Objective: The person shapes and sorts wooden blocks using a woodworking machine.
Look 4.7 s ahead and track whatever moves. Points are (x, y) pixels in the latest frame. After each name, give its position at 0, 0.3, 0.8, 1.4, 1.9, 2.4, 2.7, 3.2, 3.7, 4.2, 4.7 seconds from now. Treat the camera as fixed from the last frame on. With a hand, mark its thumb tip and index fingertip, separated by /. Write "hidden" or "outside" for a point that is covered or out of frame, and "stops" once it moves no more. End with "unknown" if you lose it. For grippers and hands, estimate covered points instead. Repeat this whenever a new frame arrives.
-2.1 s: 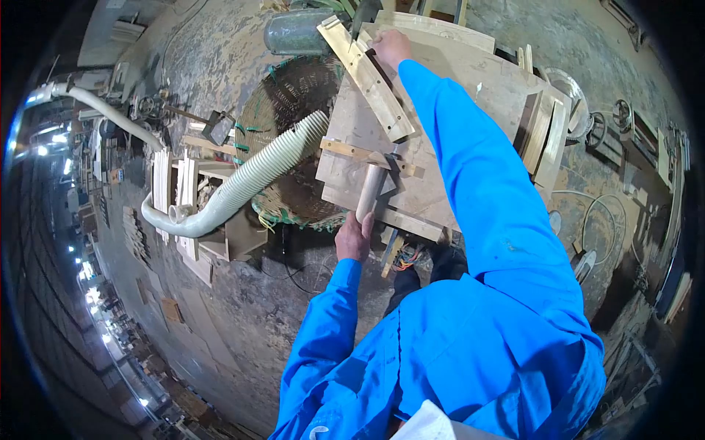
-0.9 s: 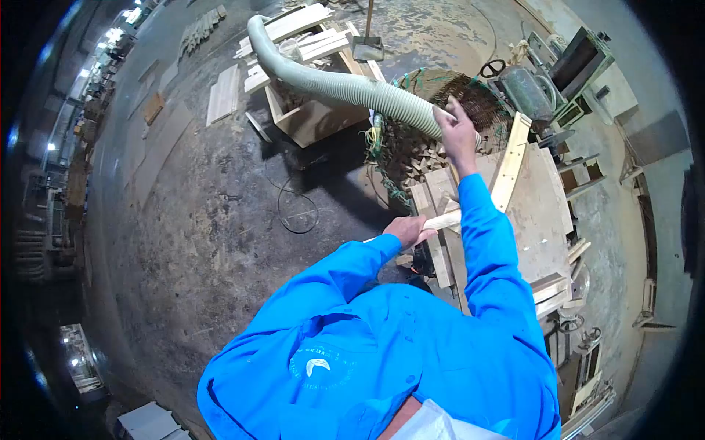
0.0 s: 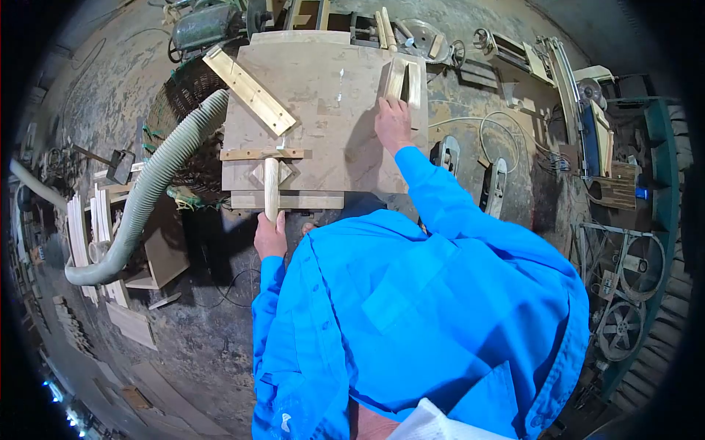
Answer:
sliding wooden saw table with handle and angled fence: (322, 115) (318, 113) (308, 124) (308, 114) (309, 106) (314, 78) (314, 62) (316, 58) (310, 77) (308, 86) (314, 66)
short wooden block: (395, 79) (392, 84) (315, 82) (257, 75) (252, 73) (251, 59) (252, 47) (258, 48) (264, 62) (256, 62) (252, 49)
left hand: (282, 213)/(270, 219) (282, 213)/(270, 219) (278, 206)/(269, 216) (279, 199)/(269, 212) (279, 188)/(269, 198) (279, 155)/(268, 167) (279, 133)/(270, 149) (280, 131)/(268, 146) (279, 162)/(268, 176) (279, 172)/(268, 184) (280, 143)/(268, 157)
right hand: (377, 114)/(382, 101) (379, 108)/(398, 91) (320, 104)/(322, 87) (259, 79)/(262, 74) (259, 69)/(263, 67) (264, 44)/(267, 42) (267, 30)/(270, 31) (273, 33)/(276, 28) (273, 60)/(277, 57) (259, 56)/(262, 53) (263, 34)/(265, 37)

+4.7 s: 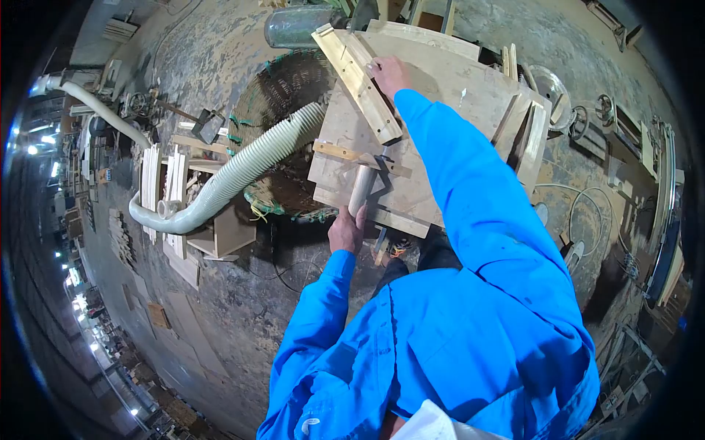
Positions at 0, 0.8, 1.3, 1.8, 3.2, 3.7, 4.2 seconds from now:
sliding wooden saw table with handle and angled fence: (422, 123) (429, 121) (409, 155) (412, 140) (413, 141) (404, 148) (424, 114)
short wooden block: (361, 53) (377, 51) (353, 74) (351, 63) (359, 69) (345, 63) (354, 44)
left hand: (364, 208)/(350, 213) (364, 206)/(348, 211) (356, 234)/(343, 236) (359, 226)/(346, 229) (359, 222)/(346, 226) (356, 231)/(344, 234) (364, 209)/(350, 213)
right hand: (369, 66)/(371, 68) (385, 69)/(391, 62) (359, 84)/(364, 85) (358, 71)/(362, 72) (366, 76)/(370, 78) (351, 67)/(357, 71) (357, 48)/(363, 50)

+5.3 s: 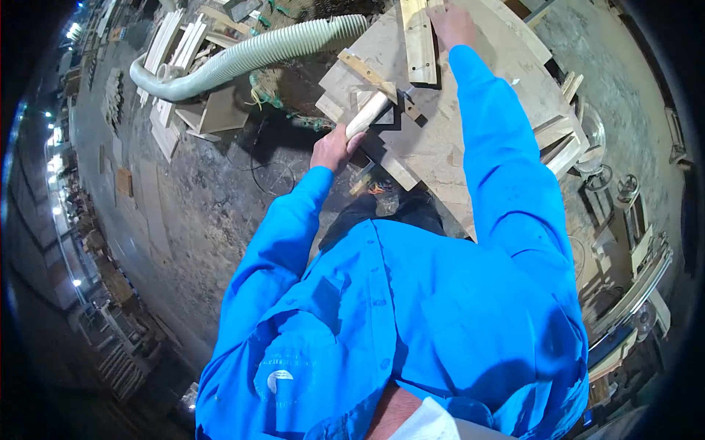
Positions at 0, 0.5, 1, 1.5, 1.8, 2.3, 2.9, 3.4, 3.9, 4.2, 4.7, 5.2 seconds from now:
sliding wooden saw table with handle and angled fence: (457, 97) (396, 117) (379, 146) (382, 133) (385, 128) (409, 134) (409, 134) (437, 133) (432, 121) (439, 106) (434, 101) (443, 96)
short wooden block: (437, 11) (425, 117) (279, 186) (272, 203) (230, 175) hidden hidden hidden hidden hidden hidden hidden
short wooden block: (553, 132) (553, 132) (553, 132) (553, 132) (553, 132) (553, 132) (553, 132) (541, 131) (488, 73) (443, 42) (429, 9) (427, 3)
left hand: (362, 135)/(344, 134) (346, 156)/(330, 153) (277, 203)/(273, 194) (265, 199)/(273, 195) (220, 172)/(228, 169) (273, 173)/(283, 178) (309, 174)/(314, 164) (340, 161)/(329, 157) (339, 161)/(327, 160) (345, 154)/(330, 153) (347, 153)/(331, 153) (350, 149)/(336, 147)
right hand: (429, 9)/(441, 10) (415, 130)/(425, 124) (285, 202)/(291, 183) (284, 185)/(289, 170) (286, 186)/(296, 176) (316, 235)/(314, 219) (366, 225)/(373, 216) (501, 159)/(514, 164) (470, 107)/(486, 103) (431, 71)/(450, 64) (414, 27)/(431, 24) (417, 21)/(433, 20)

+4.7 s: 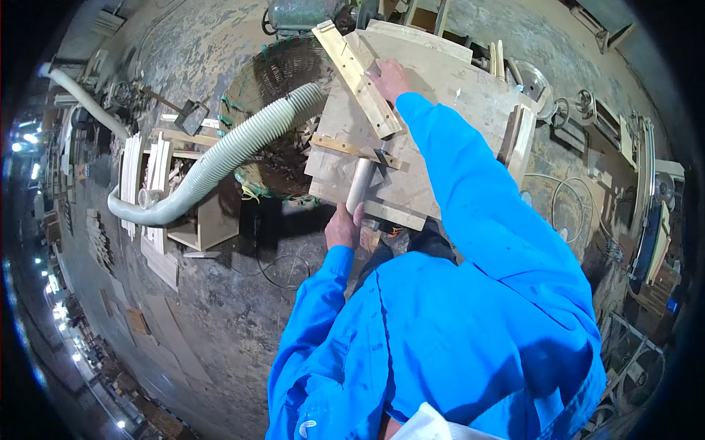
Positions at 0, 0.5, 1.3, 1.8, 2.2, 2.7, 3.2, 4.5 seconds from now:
sliding wooden saw table with handle and angled fence: (416, 123) (421, 116) (438, 81) (434, 106) (419, 123) (419, 114) (435, 84) (419, 114)
short wooden block: (362, 55) (361, 48) (373, 24) (392, 50) (367, 59) (362, 46) (370, 30) (357, 46)
left hand: (362, 205)/(347, 213) (363, 200)/(348, 206) (375, 160)/(359, 169) (369, 182)/(351, 189) (362, 205)/(347, 213) (364, 199)/(348, 208) (371, 170)/(355, 177) (362, 203)/(348, 209)
right hand: (366, 73)/(378, 65) (367, 66)/(378, 60) (379, 38)/(387, 31) (403, 66)/(405, 59) (377, 79)/(383, 73) (369, 60)/(373, 56) (376, 39)/(379, 37) (363, 52)/(367, 53)

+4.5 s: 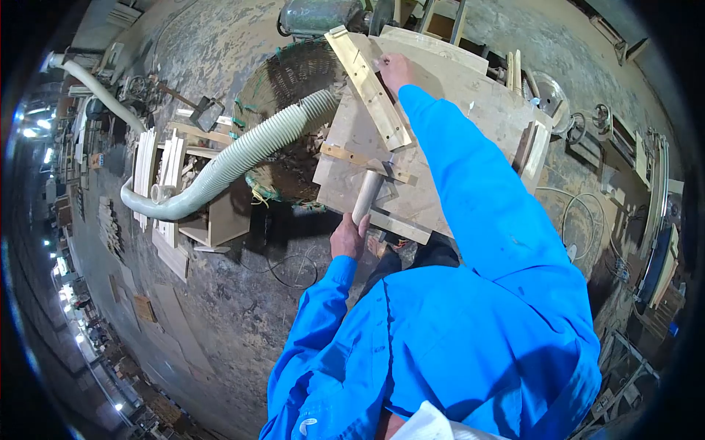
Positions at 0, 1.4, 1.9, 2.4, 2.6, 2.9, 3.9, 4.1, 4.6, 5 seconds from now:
sliding wooden saw table with handle and angled fence: (427, 132) (435, 118) (426, 137) (433, 117) (438, 106) (444, 98) (424, 129) (424, 129) (412, 151) (419, 163)
short wooden block: (369, 55) (388, 55) (367, 55) (369, 40) (372, 31) (379, 24) (326, 204) (305, 255) (302, 285) hidden
left hand: (367, 217)/(354, 221) (372, 204)/(356, 209) (365, 222)/(352, 224) (370, 207)/(356, 211) (374, 195)/(360, 200) (379, 182)/(363, 188) (329, 212)/(327, 206) (293, 254)/(296, 249) (290, 287)/(292, 284) (232, 273)/(242, 278)
right hand: (375, 62)/(379, 63) (394, 56)/(397, 50) (372, 60)/(374, 62) (373, 43)/(377, 47) (378, 35)/(381, 37) (382, 27)/(384, 28) (337, 196)/(337, 191) (311, 256)/(311, 250) (321, 269)/(326, 257) (323, 264)/(325, 253)

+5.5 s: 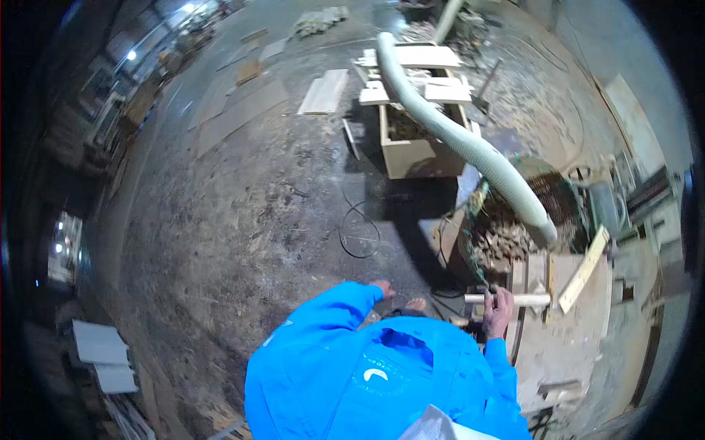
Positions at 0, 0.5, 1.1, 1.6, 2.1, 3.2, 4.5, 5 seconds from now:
sliding wooden saw table with handle and angled fence: (562, 324) (568, 338) (569, 348) (567, 326) (560, 326) (558, 326) (564, 326) (568, 330)
short wooden block: (562, 394) (562, 394) (559, 384) (562, 337) (570, 326) (568, 325) (573, 266) (578, 261)
left hand: (395, 295)/(388, 291) (471, 254)/(466, 251) (508, 307)/(504, 297) (498, 310)/(492, 302) (500, 308)/(490, 300) (493, 295)/(485, 287) (506, 306)/(494, 297) (509, 306)/(499, 297)
right hand: (486, 292)/(494, 284) (553, 381)/(558, 388) (559, 391)/(555, 399) (561, 347)/(561, 352) (558, 336)/(566, 340) (556, 333)/(563, 336) (576, 287)/(576, 285) (584, 281)/(583, 281)

